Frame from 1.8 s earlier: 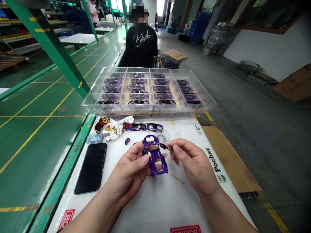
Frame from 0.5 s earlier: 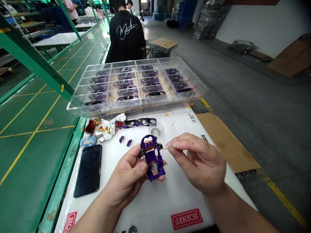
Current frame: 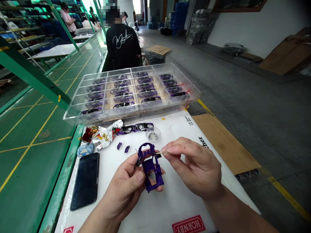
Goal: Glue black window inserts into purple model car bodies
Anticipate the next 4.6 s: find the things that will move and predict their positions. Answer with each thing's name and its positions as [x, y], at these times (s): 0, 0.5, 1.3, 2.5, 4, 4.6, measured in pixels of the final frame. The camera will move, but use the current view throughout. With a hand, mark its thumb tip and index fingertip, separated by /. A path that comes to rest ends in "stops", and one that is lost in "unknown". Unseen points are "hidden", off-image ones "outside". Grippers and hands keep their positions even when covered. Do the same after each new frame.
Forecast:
purple model car body: [150, 168] [151, 168] [151, 169] [150, 171] [155, 170] [156, 170]
wooden toothpick: [161, 153] [160, 153] [157, 155] [156, 154] [152, 163] [153, 162]
left hand: [146, 173]/[153, 157] [147, 174]/[153, 156] [149, 174]/[157, 156] [149, 177]/[158, 156] [146, 161]/[155, 144] [148, 164]/[156, 146]
right hand: [167, 156]/[166, 153] [165, 156]/[164, 155] [164, 155]/[163, 153] [162, 155]/[161, 152] [160, 164]/[160, 161] [161, 163]/[162, 161]

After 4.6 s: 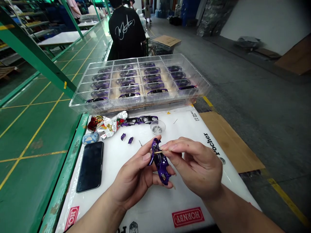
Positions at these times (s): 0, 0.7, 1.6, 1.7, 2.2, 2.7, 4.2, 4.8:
purple model car body: [160, 161] [160, 163] [158, 165] [158, 165] [146, 147] [156, 153] [157, 145] [154, 142]
left hand: [153, 154]/[161, 138] [160, 160]/[163, 139] [163, 160]/[164, 142] [163, 160]/[165, 142] [154, 157]/[147, 131] [146, 158]/[159, 137] [148, 152]/[148, 149] [144, 143]/[140, 142]
right hand: [166, 155]/[169, 151] [165, 154]/[169, 149] [163, 153]/[167, 149] [164, 153]/[167, 149] [170, 145]/[167, 146] [165, 143]/[164, 147] [165, 141]/[168, 140] [163, 140]/[163, 128]

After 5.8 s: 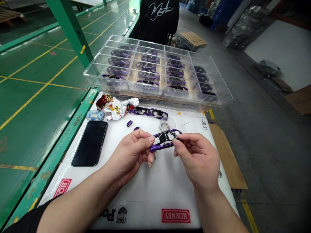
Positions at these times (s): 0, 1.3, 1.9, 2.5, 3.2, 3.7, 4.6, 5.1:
purple model car body: [165, 140] [166, 141] [166, 141] [177, 157] [181, 164] [173, 148] [179, 149] [181, 152]
left hand: [160, 137]/[151, 140] [164, 153]/[160, 135] [165, 153]/[161, 136] [170, 170]/[169, 144] [173, 179]/[173, 150] [174, 166]/[167, 143] [172, 155]/[176, 156] [173, 162]/[181, 160]
right hand: [173, 140]/[176, 138] [180, 144]/[181, 134] [183, 148]/[186, 131] [173, 173]/[180, 144] [180, 177]/[181, 151] [181, 160]/[178, 134] [185, 152]/[188, 135] [184, 156]/[190, 142]

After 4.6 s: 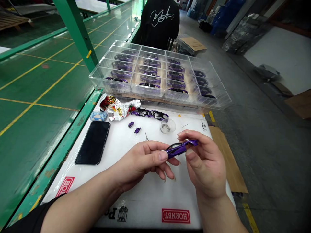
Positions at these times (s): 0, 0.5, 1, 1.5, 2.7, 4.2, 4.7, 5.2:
purple model car body: [179, 148] [181, 151] [180, 151] [178, 150] [174, 143] [169, 143] [167, 139] [167, 140]
left hand: [173, 154]/[176, 155] [173, 159]/[181, 159] [175, 163]/[179, 157] [177, 161]/[176, 155] [179, 165]/[169, 144] [170, 157]/[163, 136] [169, 155]/[158, 132] [169, 155]/[159, 133]
right hand: [185, 151]/[187, 135] [184, 155]/[189, 142] [184, 153]/[188, 142] [183, 150]/[186, 141] [187, 143]/[188, 126] [180, 144]/[183, 127] [176, 146]/[171, 143] [175, 147]/[171, 143]

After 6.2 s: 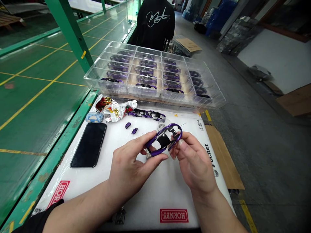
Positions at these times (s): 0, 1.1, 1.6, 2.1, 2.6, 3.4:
purple model car body: [164, 140] [166, 144] [167, 144] [167, 146] stops
left hand: [166, 155]/[156, 132] [166, 156]/[160, 136] [167, 157]/[162, 140] [166, 158]/[161, 137] [166, 162]/[162, 139] [154, 152]/[160, 140]
right hand: [179, 141]/[173, 137] [176, 142]/[180, 128] [175, 144]/[177, 129] [182, 147]/[180, 130] [194, 152]/[185, 132] [185, 139]/[181, 138]

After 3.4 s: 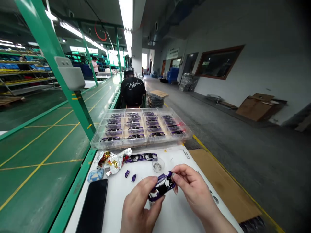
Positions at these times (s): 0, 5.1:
purple model car body: [163, 186] [176, 215]
right hand: [173, 175]/[171, 174] outside/[172, 219]

